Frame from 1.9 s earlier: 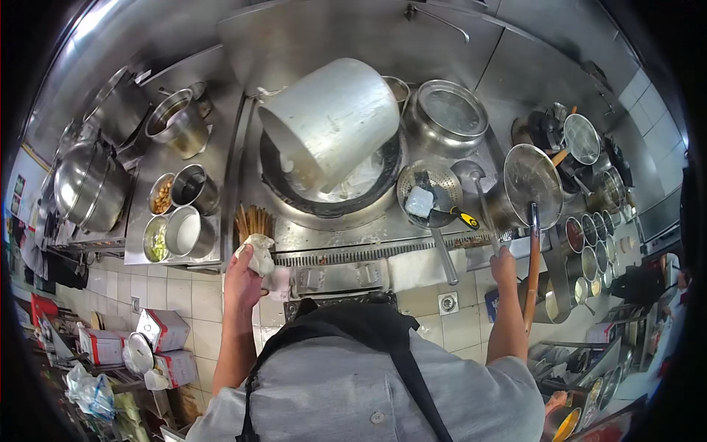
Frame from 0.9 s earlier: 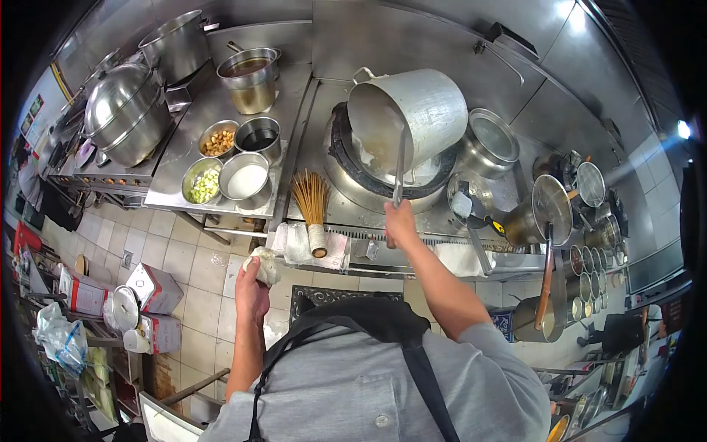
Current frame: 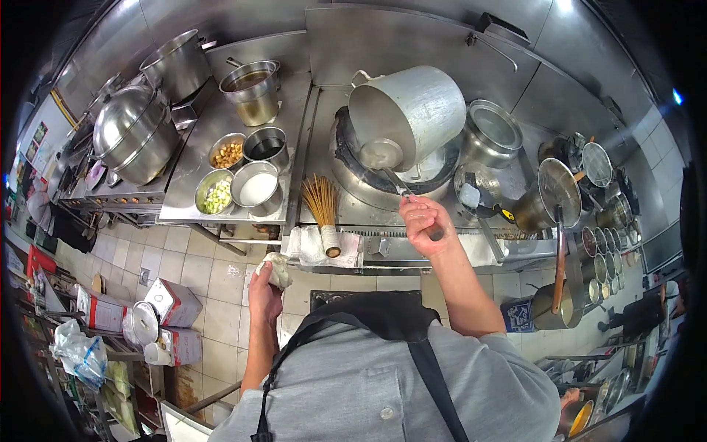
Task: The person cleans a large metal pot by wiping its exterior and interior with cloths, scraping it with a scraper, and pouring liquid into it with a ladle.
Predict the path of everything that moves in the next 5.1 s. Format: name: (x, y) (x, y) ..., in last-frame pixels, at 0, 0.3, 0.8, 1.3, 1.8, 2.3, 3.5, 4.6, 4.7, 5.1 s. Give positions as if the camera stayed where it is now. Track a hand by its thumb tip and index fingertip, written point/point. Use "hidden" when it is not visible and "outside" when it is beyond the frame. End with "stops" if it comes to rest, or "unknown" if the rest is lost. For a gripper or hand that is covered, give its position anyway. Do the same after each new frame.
long-handled steel ladle: (393, 177) (392, 180) (389, 151) (447, 101) (491, 108) (483, 116) (409, 181) (403, 177) (404, 180) (413, 192)
crumpled white cloth: (276, 270) (277, 271) (275, 273) (283, 266) (300, 253) (307, 248) (317, 247) (292, 275) (295, 272) (300, 277)
left hand: (268, 263)/(275, 259) (267, 264)/(274, 260) (266, 265)/(272, 261) (273, 260)/(278, 255) (292, 248)/(299, 242) (298, 245)/(303, 239) (307, 248)/(317, 243) (284, 267)/(291, 263) (286, 264)/(293, 260) (293, 267)/(299, 263)
right hand: (414, 198)/(415, 199) (421, 205)/(423, 206) (443, 181)/(436, 180) (477, 136)/(476, 139) (495, 137)/(506, 154) (496, 161)/(493, 164) (431, 257)/(438, 245) (405, 199)/(409, 204) (409, 200)/(415, 205) (422, 215)/(429, 221)

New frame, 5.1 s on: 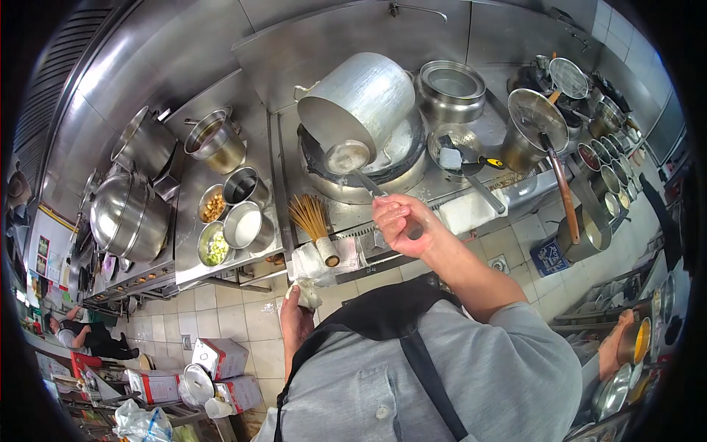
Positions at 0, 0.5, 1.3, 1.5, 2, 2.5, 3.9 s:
long-handled steel ladle: (366, 180) (338, 171) (403, 72) (419, 65) (427, 70) (491, 145) (500, 100)
crumpled white cloth: (306, 294) (306, 291) (311, 280) (312, 277) (313, 265) (317, 281) (359, 224)
left hand: (296, 287)/(302, 282) (294, 285)/(301, 280) (298, 276)/(302, 269) (300, 273)/(303, 265) (307, 266)/(313, 259) (308, 273)/(312, 268) (355, 215)/(355, 213)
right hand: (384, 199)/(393, 202) (390, 186)/(388, 189) (418, 101)/(428, 108) (425, 93)/(436, 100) (448, 93)/(454, 100) (491, 192)/(492, 190) (499, 137)/(498, 138)

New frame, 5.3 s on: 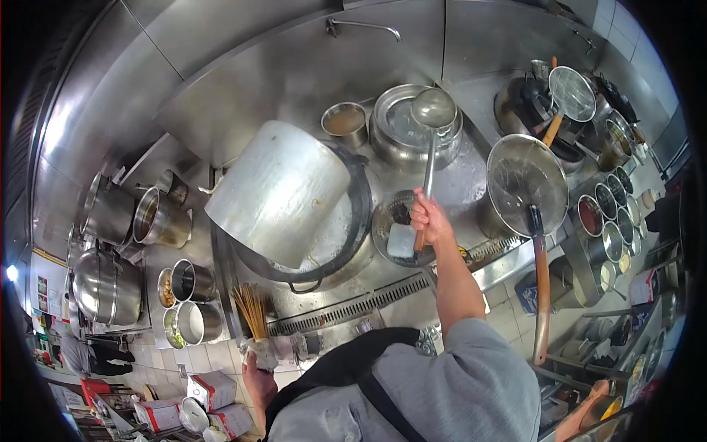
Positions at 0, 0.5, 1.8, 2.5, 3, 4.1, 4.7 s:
long-handled steel ladle: (431, 155) (440, 134) (475, 251) stops
crumpled white cloth: (261, 354) (260, 353) (251, 372) (249, 381) (257, 367) (279, 352) (296, 339)
blue and green sponge: (401, 240) (401, 240) (401, 240) (401, 240) (398, 240) (398, 228) (406, 218)
left hand: (251, 353)/(258, 348) (250, 357)/(254, 354) (246, 373)/(251, 365) (233, 383)/(245, 370) (237, 372)/(248, 359) (268, 351)/(278, 338) (286, 337)/(297, 326)
right hand: (422, 192)/(418, 191) (427, 167)/(434, 169) (393, 321)/(391, 303) (400, 312)/(403, 298) (412, 254)/(401, 233) (408, 237)/(406, 222) (413, 224)/(418, 213)

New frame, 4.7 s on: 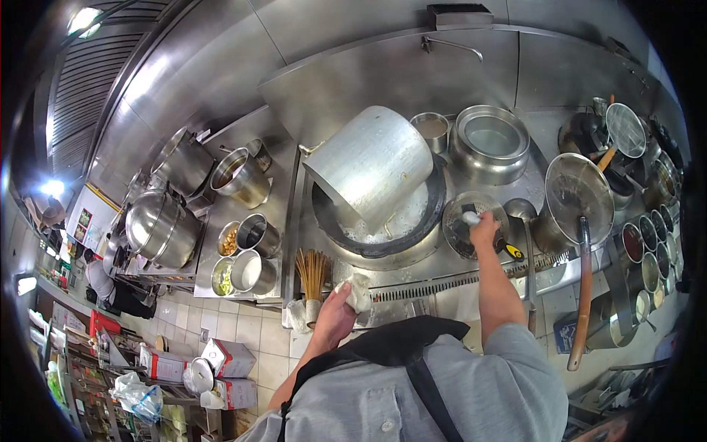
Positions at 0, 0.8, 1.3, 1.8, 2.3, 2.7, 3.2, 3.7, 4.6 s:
crumpled white cloth: (357, 292) (419, 241) (418, 241) (421, 258) (429, 263) (424, 260) (417, 242) (414, 247) (410, 252)
blue and green sponge: (472, 219) (465, 214) (458, 215) (458, 211) (438, 228) (439, 240) (473, 224) (453, 228) (461, 235)
dark scouring cloth: hidden (436, 234) (436, 238) (436, 236) (430, 244) (425, 250) (430, 250) (430, 254) (426, 255)
left hand: (350, 286)/(361, 281) (432, 239)/(433, 232) (430, 245)/(432, 236) (424, 244)/(426, 243) (420, 250)/(431, 250) (421, 249)/(429, 245) (425, 256)/(424, 238) (427, 252)/(425, 243) (420, 252)/(418, 245)
right hand: (477, 225)/(484, 215) (462, 225)/(465, 221) (451, 227)/(463, 218) (452, 224)/(467, 217) (449, 246)/(452, 229) (437, 252)/(450, 243) (469, 234)/(483, 227) (451, 241)/(464, 231) (459, 241)/(470, 230)

